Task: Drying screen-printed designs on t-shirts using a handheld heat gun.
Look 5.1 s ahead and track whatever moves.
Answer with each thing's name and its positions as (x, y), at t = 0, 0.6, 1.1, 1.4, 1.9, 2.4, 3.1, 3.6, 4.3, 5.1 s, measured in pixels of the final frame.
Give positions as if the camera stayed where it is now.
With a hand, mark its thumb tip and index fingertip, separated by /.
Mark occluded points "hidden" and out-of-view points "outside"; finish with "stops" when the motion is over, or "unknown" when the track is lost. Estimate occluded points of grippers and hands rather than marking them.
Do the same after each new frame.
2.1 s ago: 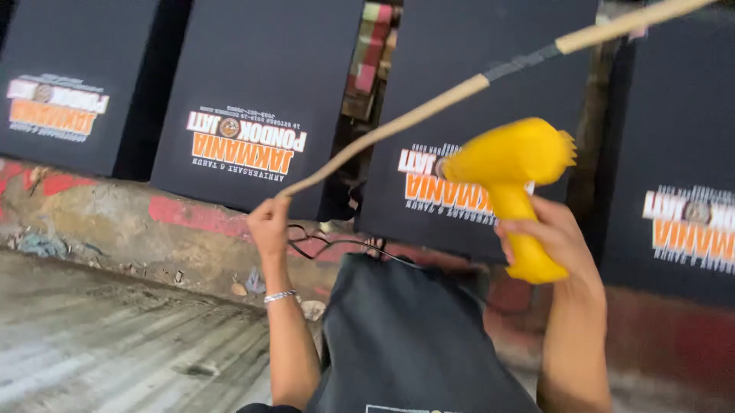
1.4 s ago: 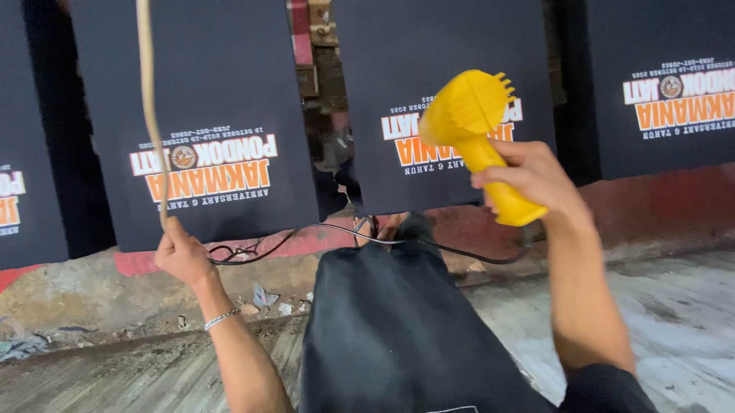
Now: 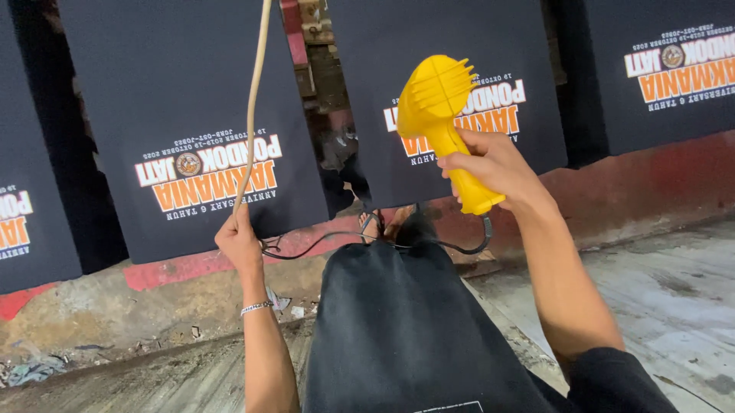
yellow heat gun: (442, 120) (453, 128) (467, 124) (467, 117) (487, 131) (513, 113) (518, 125) (521, 104) (550, 105) (564, 119)
beige power cable with black tape: (252, 109) (253, 113) (255, 86) (281, 87) (307, 81) (302, 107) (294, 96) (291, 97) (289, 100) (284, 87)
left hand: (246, 206)/(248, 239) (242, 206)/(246, 239) (247, 208)/(253, 242) (271, 199)/(269, 233) (292, 189)/(290, 222) (292, 186)/(295, 225) (285, 191)/(290, 224) (283, 191)/(292, 227) (284, 187)/(293, 225) (278, 192)/(291, 226)
right hand: (436, 161)/(435, 150) (452, 171)/(447, 162) (464, 166)/(463, 148) (466, 159)/(466, 141) (501, 170)/(486, 148) (527, 154)/(510, 136) (528, 166)/(514, 147) (522, 148)/(513, 124) (553, 146)/(539, 117) (569, 161)/(557, 131)

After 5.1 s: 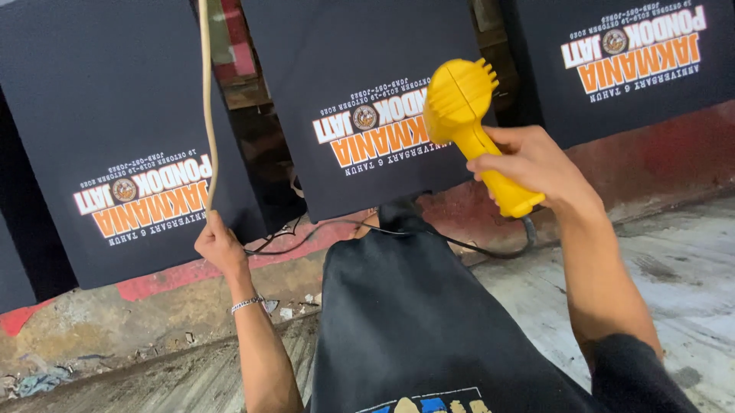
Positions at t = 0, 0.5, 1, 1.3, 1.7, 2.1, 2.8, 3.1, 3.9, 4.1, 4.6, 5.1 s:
yellow heat gun: (469, 126) (468, 101) (487, 109) (476, 90) (488, 83) (486, 71) (483, 68) (476, 80) (460, 68) (452, 80) (453, 88) (429, 84)
beige power cable with black tape: (207, 106) (203, 105) (205, 104) (208, 94) (206, 72) (197, 21) (200, 29) (206, 38) (209, 40) (211, 53) (214, 64) (215, 82)
right hand: (471, 172)/(468, 137) (461, 140)/(465, 106) (488, 158)/(485, 124) (473, 131)/(471, 102) (487, 122)/(485, 95) (487, 107)/(476, 105) (483, 105)/(477, 108) (479, 116)/(472, 118) (464, 103)/(462, 109) (460, 114)/(452, 93) (459, 126)/(452, 98) (432, 121)/(424, 98)

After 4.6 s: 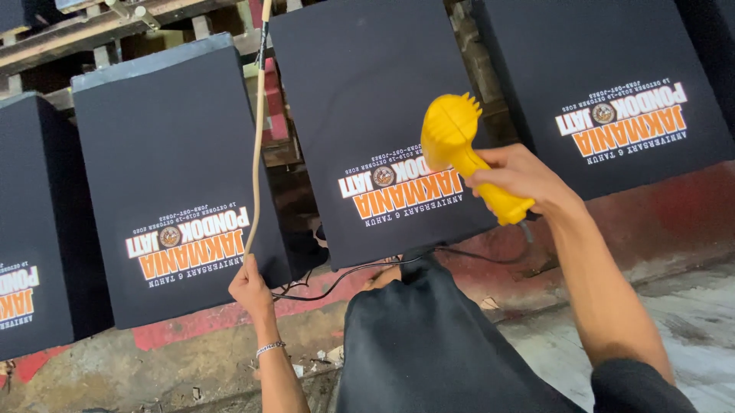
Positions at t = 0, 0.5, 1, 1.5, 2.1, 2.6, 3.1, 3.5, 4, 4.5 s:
yellow heat gun: (461, 153) (440, 149) (440, 161) (416, 161) (413, 165) (381, 170) (385, 160) (374, 175) (354, 184) (354, 169)
beige power cable with black tape: (258, 132) (258, 146) (260, 153) (260, 158) (261, 164) (254, 168) (254, 167) (251, 170) (255, 171) (262, 174)
left hand: (253, 257)/(258, 287) (253, 257)/(257, 288) (254, 256)/(258, 287) (253, 256)/(257, 287) (255, 255)/(257, 285) (251, 256)/(258, 285) (252, 255)/(261, 282) (252, 255)/(262, 280) (254, 255)/(262, 279) (257, 254)/(266, 274)
right hand: (467, 184)/(460, 160) (443, 179)/(436, 160) (450, 193)/(444, 167) (423, 192)/(419, 168) (427, 195)/(419, 174) (391, 205)/(385, 181) (395, 191)/(391, 169) (387, 205)/(382, 178) (369, 218)/(360, 191) (369, 196)/(361, 175)

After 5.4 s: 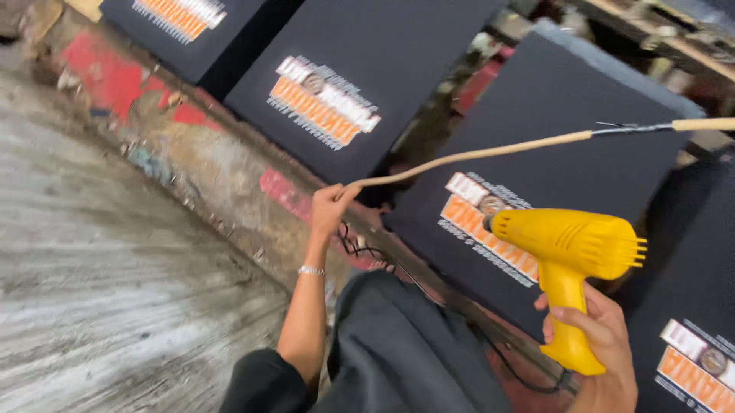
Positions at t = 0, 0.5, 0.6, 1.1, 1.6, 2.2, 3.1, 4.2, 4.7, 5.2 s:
yellow heat gun: (563, 262) (493, 211) (493, 220) (487, 189) (495, 196) (486, 183) (514, 225) (531, 259) (523, 248) (513, 232)
beige power cable with black tape: (523, 146) (411, 107) (401, 102) (381, 109) (377, 108) (372, 102) (381, 95) (382, 87) (387, 87) (392, 81)
left hand: (357, 187)/(331, 202) (315, 148)/(293, 162) (314, 140)/(291, 155) (316, 131)/(297, 150) (317, 128)/(296, 148) (315, 129)/(297, 148) (314, 129)/(299, 148) stops
right hand: (551, 310)/(547, 288) (468, 246)/(477, 239) (473, 256)/(476, 245) (455, 225)/(463, 213) (462, 232)/(469, 218) (456, 216)/(466, 205) (480, 257)/(492, 244) (495, 278)/(514, 266) (485, 272)/(505, 258) (475, 257)/(499, 243)

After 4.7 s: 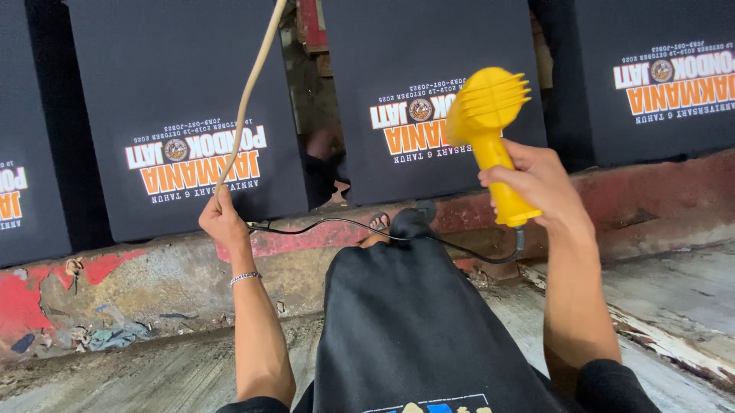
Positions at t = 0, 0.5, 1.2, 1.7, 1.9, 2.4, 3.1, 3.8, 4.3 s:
yellow heat gun: (488, 132) (468, 126) (484, 101) (490, 104) (522, 104) (515, 132) (545, 108) (556, 91) (572, 110)
beige power cable with black tape: (246, 96) (245, 88) (254, 86) (247, 85) (241, 85) (279, 93) (295, 97) (289, 90) (290, 76)
left hand: (226, 187)/(230, 219) (221, 187)/(227, 219) (225, 187)/(230, 218) (223, 186)/(228, 219) (220, 185)/(228, 219) (262, 181)/(267, 212) (276, 179)/(281, 210) stops
right hand: (479, 179)/(480, 150) (461, 175)/(464, 143) (473, 148)/(477, 120) (478, 151)/(481, 124) (504, 144)/(513, 115) (515, 175)/(508, 138) (551, 150)/(547, 142) (558, 133)/(548, 105) (580, 152)/(561, 138)

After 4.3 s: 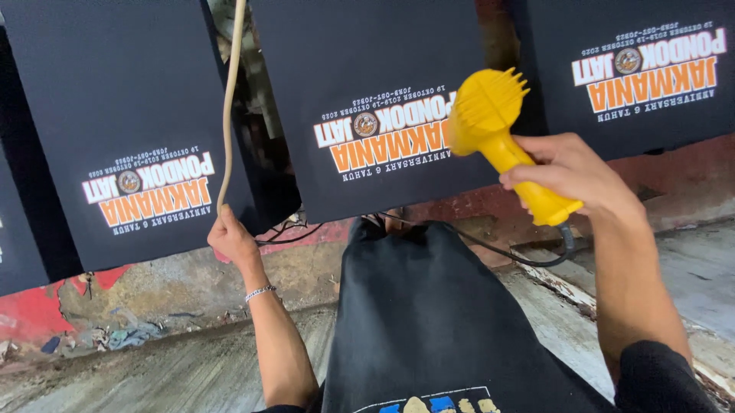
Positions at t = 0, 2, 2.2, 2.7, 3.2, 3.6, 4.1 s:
yellow heat gun: (496, 135) (472, 91) (461, 106) (462, 108) (428, 110) (415, 108) (411, 116)
beige power cable with black tape: (227, 103) hidden (238, 48) (247, 91) (243, 104) (248, 112) (249, 121)
right hand: (503, 181)/(490, 163) (473, 134)/(466, 113) (464, 148)/(459, 130) (466, 146)/(463, 111) (439, 155)/(431, 118) (428, 153)/(417, 118) (423, 156)/(411, 121)

